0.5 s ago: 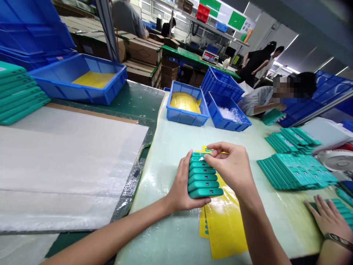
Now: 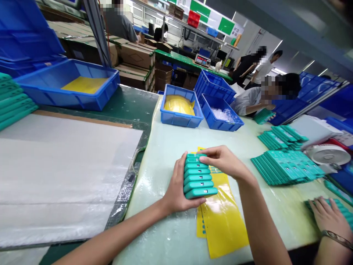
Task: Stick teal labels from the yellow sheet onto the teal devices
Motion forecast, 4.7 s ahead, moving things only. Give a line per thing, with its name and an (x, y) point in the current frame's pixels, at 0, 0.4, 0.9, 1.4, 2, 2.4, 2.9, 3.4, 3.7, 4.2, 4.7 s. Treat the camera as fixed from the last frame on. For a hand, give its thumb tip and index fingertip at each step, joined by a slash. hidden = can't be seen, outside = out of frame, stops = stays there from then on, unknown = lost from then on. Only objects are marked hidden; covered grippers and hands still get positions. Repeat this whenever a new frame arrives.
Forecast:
yellow label sheet: (222, 212) (222, 212) (222, 212) (217, 206) (218, 210) (219, 213) (217, 209) (221, 215) stops
teal label strip: hidden hidden hidden hidden hidden hidden hidden (228, 164) (202, 163) (197, 164) (197, 165)
right hand: (199, 154)/(196, 154) (196, 151)/(195, 159) (228, 166)/(222, 166) (217, 170)/(218, 172) (219, 171)/(217, 171) (219, 172)/(216, 174) (218, 171)/(217, 169) (230, 164)/(234, 167) (204, 158)/(209, 163) (201, 159)/(203, 164) (202, 161)/(204, 166)

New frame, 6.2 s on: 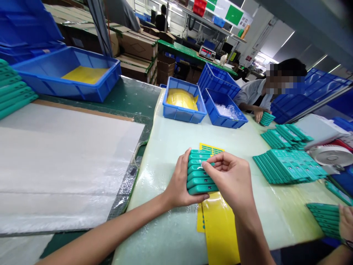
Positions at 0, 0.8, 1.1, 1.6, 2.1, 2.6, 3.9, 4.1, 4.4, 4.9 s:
yellow label sheet: (222, 213) (222, 213) (222, 213) (230, 201) (230, 201) (231, 202) (232, 198) (233, 198) (234, 198) (230, 209)
teal label strip: hidden hidden hidden hidden hidden hidden hidden hidden (214, 172) (225, 167)
right hand: (202, 161)/(206, 164) (203, 155)/(200, 151) (220, 154)/(215, 155) (216, 175)/(214, 172) (213, 173)/(213, 173) (213, 172)/(214, 171) (213, 173)/(213, 172) (213, 173)/(213, 172) (213, 173)/(216, 172) (231, 165)/(237, 169)

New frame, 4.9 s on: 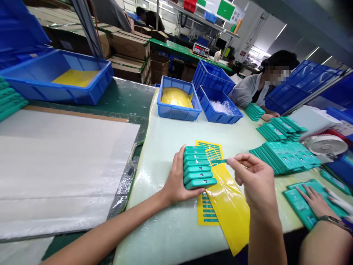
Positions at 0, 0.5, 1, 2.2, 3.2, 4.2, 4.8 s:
teal label strip: (220, 161) (200, 166) (198, 169) hidden hidden hidden hidden
right hand: (224, 159)/(232, 163) (204, 162)/(210, 165) (206, 166)/(208, 168) (202, 170)/(203, 172) (208, 154)/(208, 163) (217, 161)/(217, 159) (218, 162)/(218, 158)

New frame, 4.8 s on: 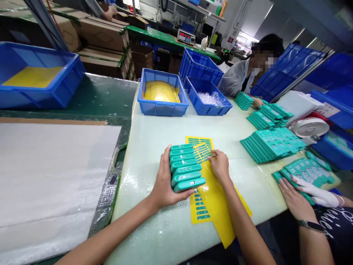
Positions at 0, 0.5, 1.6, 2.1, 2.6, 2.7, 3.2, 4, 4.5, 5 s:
yellow label sheet: (216, 191) (216, 199) (202, 222) stops
teal label strip: (210, 155) (211, 162) (186, 186) (190, 184) (191, 183) (191, 184) hidden hidden hidden hidden
right hand: (209, 157)/(210, 153) (214, 160)/(217, 163) (189, 181)/(198, 169) (198, 167)/(202, 156) (201, 163)/(204, 171) (194, 165)/(197, 173) (187, 174)/(186, 180) (184, 165)/(185, 172) (195, 163)/(195, 169) (197, 152)/(199, 158)

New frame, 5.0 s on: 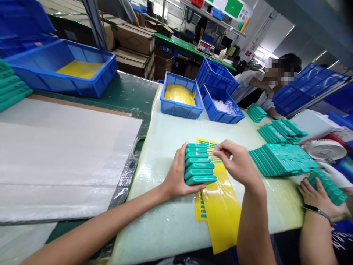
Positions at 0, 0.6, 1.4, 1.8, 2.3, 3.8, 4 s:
right hand: (211, 151)/(212, 157) (208, 142)/(208, 144) (212, 138)/(211, 141) (203, 141)/(203, 145) (205, 141)/(203, 144) (209, 139)/(208, 141) (206, 112)/(204, 113)

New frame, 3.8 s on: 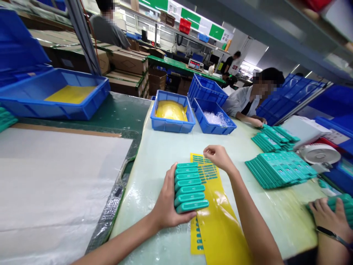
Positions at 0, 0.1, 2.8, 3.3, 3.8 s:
stack of teal devices: (6, 119) (6, 119) (6, 119) outside (8, 145)
left hand: (196, 215)/(174, 167) (196, 216)/(174, 168) (36, 149)/(9, 146) outside (14, 174)/outside
right hand: (203, 155)/(203, 156) (198, 128)/(196, 129) unknown

